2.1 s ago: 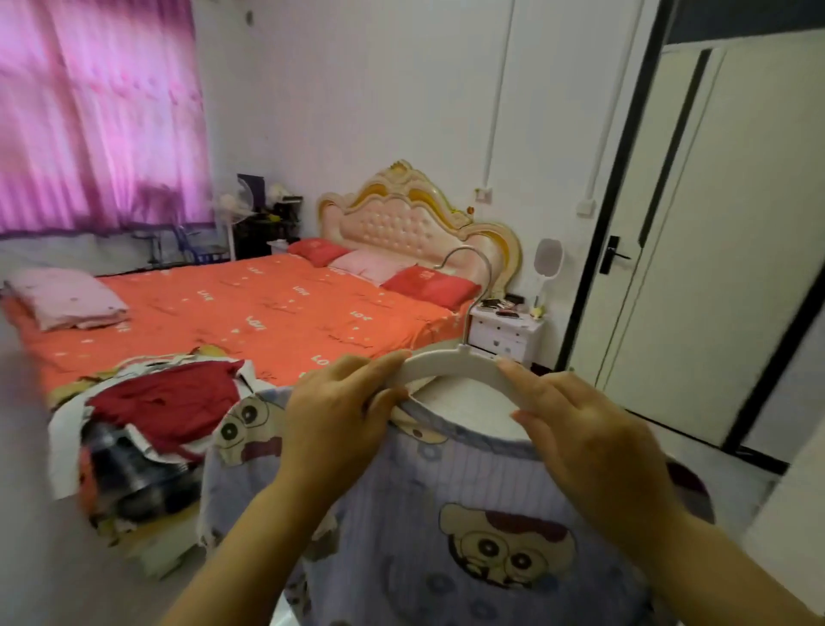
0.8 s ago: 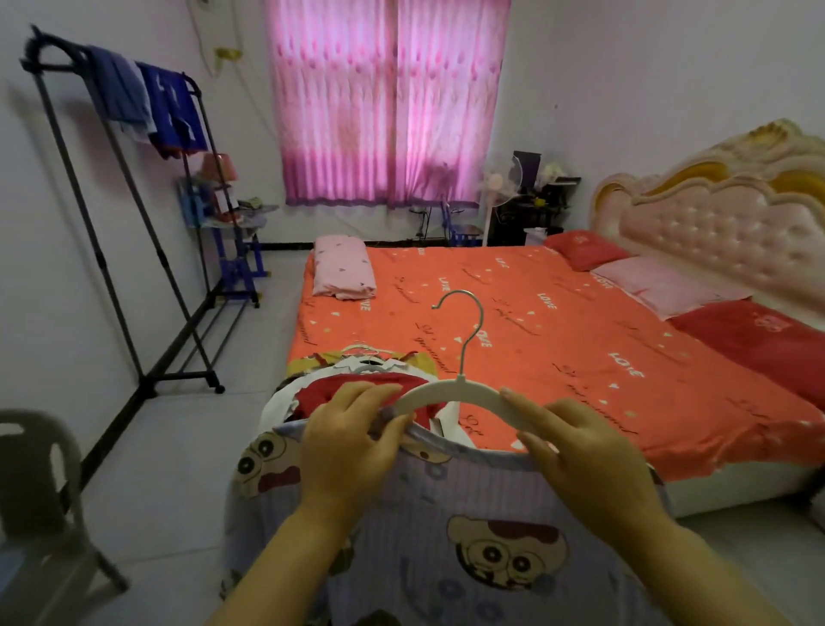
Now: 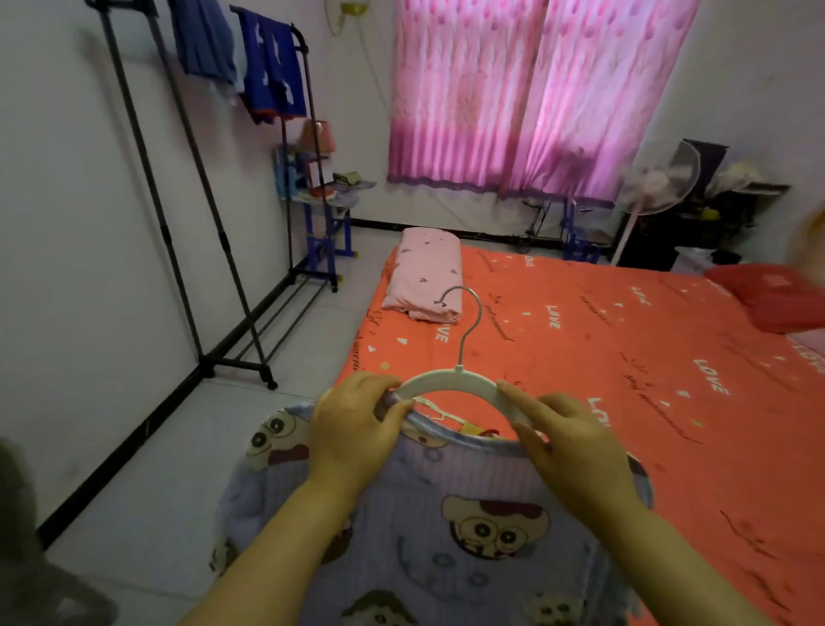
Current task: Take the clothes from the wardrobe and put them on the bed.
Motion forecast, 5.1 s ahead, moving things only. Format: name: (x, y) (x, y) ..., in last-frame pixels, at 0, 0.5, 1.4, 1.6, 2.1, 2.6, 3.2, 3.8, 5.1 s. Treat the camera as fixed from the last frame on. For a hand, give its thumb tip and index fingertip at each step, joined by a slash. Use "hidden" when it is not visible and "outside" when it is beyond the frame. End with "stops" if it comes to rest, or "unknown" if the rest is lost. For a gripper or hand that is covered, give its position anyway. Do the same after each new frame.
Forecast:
blue cartoon-print top on hanger: (432, 529) (437, 402) (405, 434) (369, 481) hidden hidden hidden hidden hidden
left hand: (411, 397)/(399, 386) (404, 370)/(401, 358) (352, 403)/(337, 387) (263, 444)/(237, 417) unknown
right hand: (516, 421)/(500, 382) (463, 371)/(454, 351) (400, 410)/(395, 387) (335, 427)/(325, 400) outside unknown

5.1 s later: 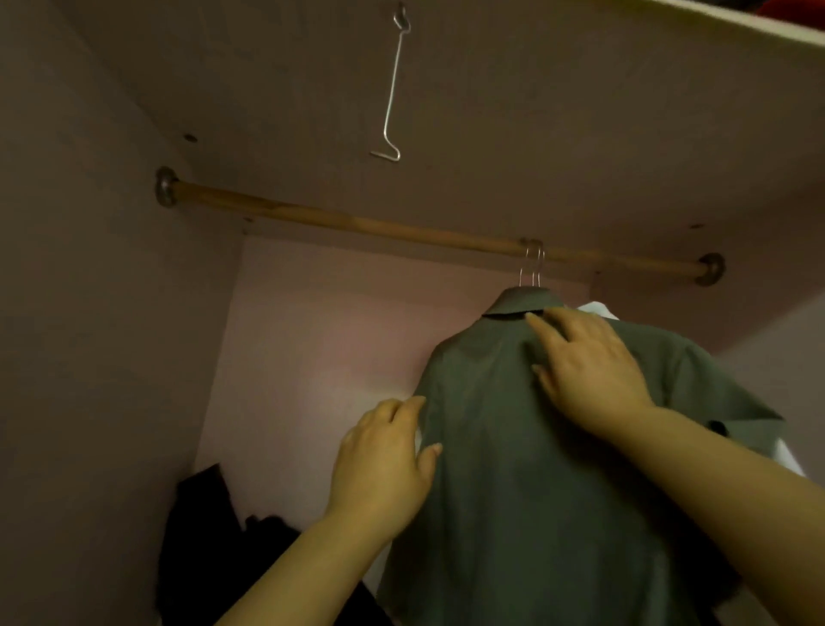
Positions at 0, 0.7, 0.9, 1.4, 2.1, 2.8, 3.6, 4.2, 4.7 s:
olive green shirt on hanger: (541, 471) (525, 432) (521, 421) (420, 438) hidden hidden hidden hidden hidden
left hand: (442, 426)/(426, 373) (446, 395)/(433, 348) (449, 358)/(434, 309) (369, 349)/(338, 274) unknown
right hand: (536, 370)/(533, 317) (530, 360)/(550, 305) (520, 339)/(546, 289) (421, 338)/(444, 279) outside unknown

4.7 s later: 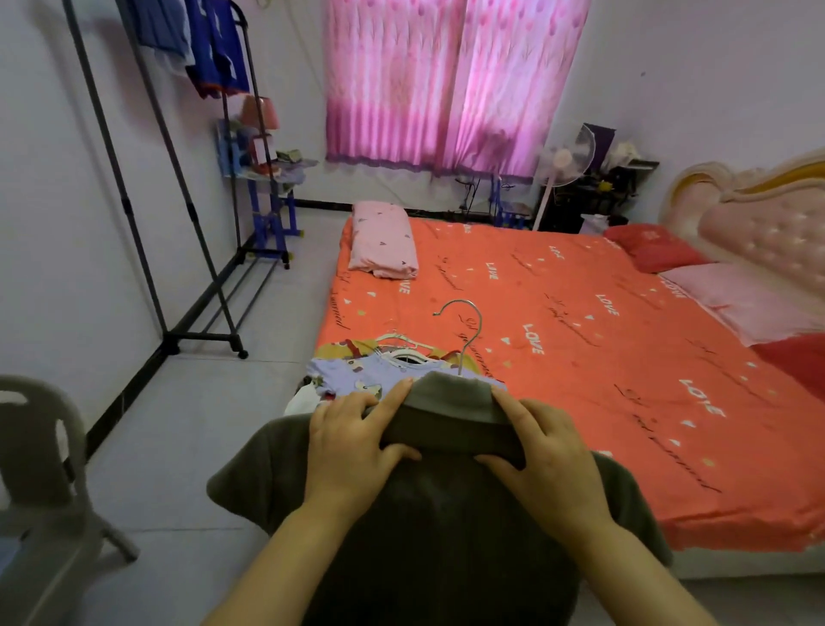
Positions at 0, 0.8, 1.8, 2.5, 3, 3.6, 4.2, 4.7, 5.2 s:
olive green shirt on hanger: (438, 529) (422, 384) (393, 407) hidden hidden hidden hidden hidden hidden
left hand: (415, 447)/(402, 375) (405, 328)/(395, 293) (337, 337)/(320, 328) unknown
right hand: (479, 465)/(498, 388) (434, 327)/(436, 296) (385, 348)/(374, 337) outside unknown

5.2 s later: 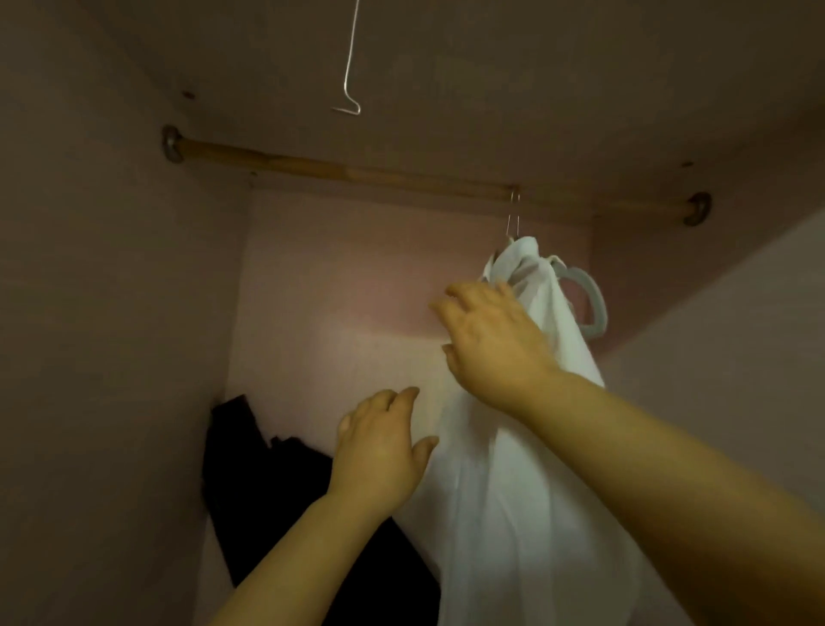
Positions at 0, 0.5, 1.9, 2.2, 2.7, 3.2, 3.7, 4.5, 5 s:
white collared shirt on hanger: (528, 452) (526, 405) outside hidden hidden hidden hidden hidden hidden
left hand: (439, 418)/(416, 362) (462, 337)/(446, 293) outside unknown
right hand: (453, 330)/(432, 290) (527, 277)/(550, 236) (121, 595)/(86, 555) unknown

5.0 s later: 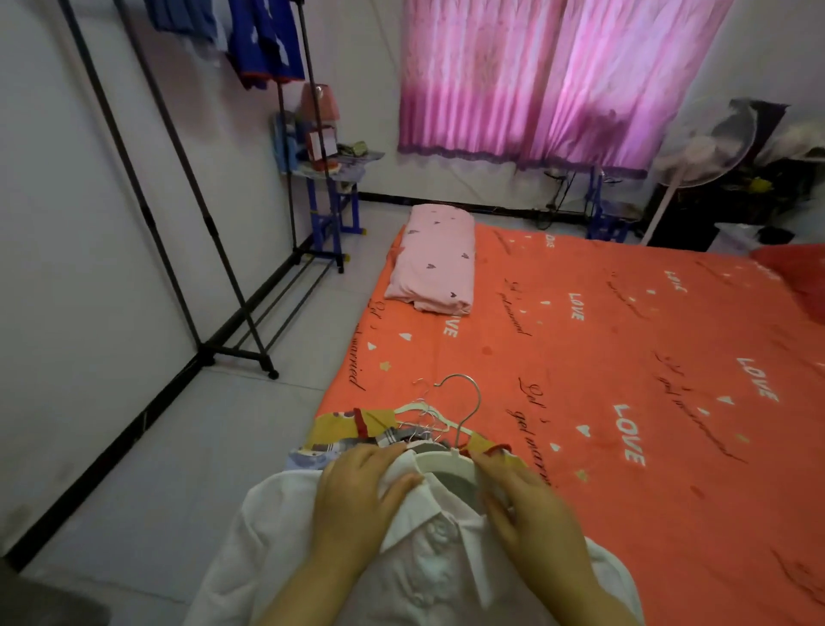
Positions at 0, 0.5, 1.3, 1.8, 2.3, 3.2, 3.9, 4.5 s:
white collared shirt on hanger: (432, 568) (424, 534) outside stops
left hand: (417, 469)/(411, 449) (414, 429)/(399, 405) (271, 504)/(244, 469) unknown
right hand: (480, 493)/(464, 445) (456, 446)/(452, 418) (350, 489)/(344, 452) unknown

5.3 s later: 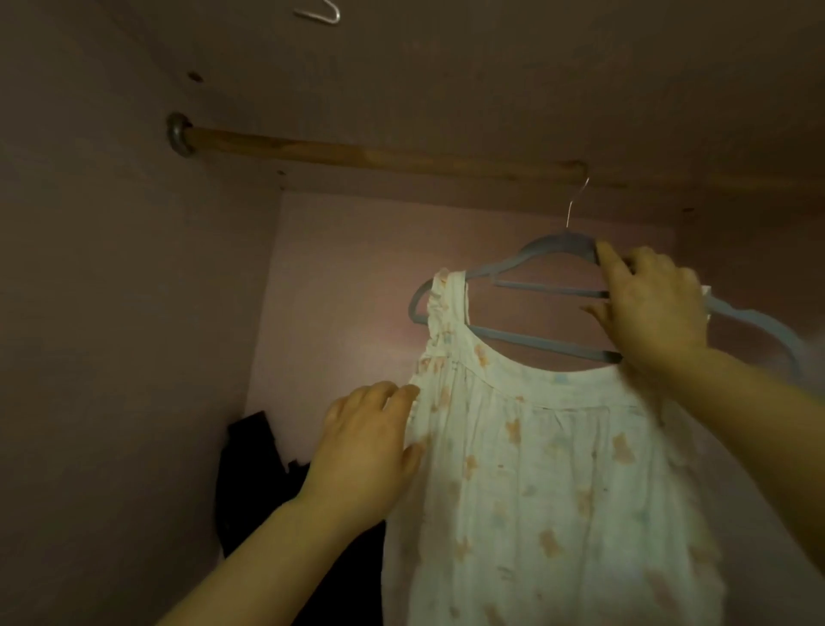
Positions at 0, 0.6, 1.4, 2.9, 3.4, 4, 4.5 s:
cream floral sleeveless dress on hanger: (548, 484) (408, 516) hidden hidden hidden hidden hidden
left hand: (431, 421)/(424, 357) (362, 339)/(314, 265) unknown
right hand: (591, 308)/(608, 247) (430, 330)/(447, 260) unknown

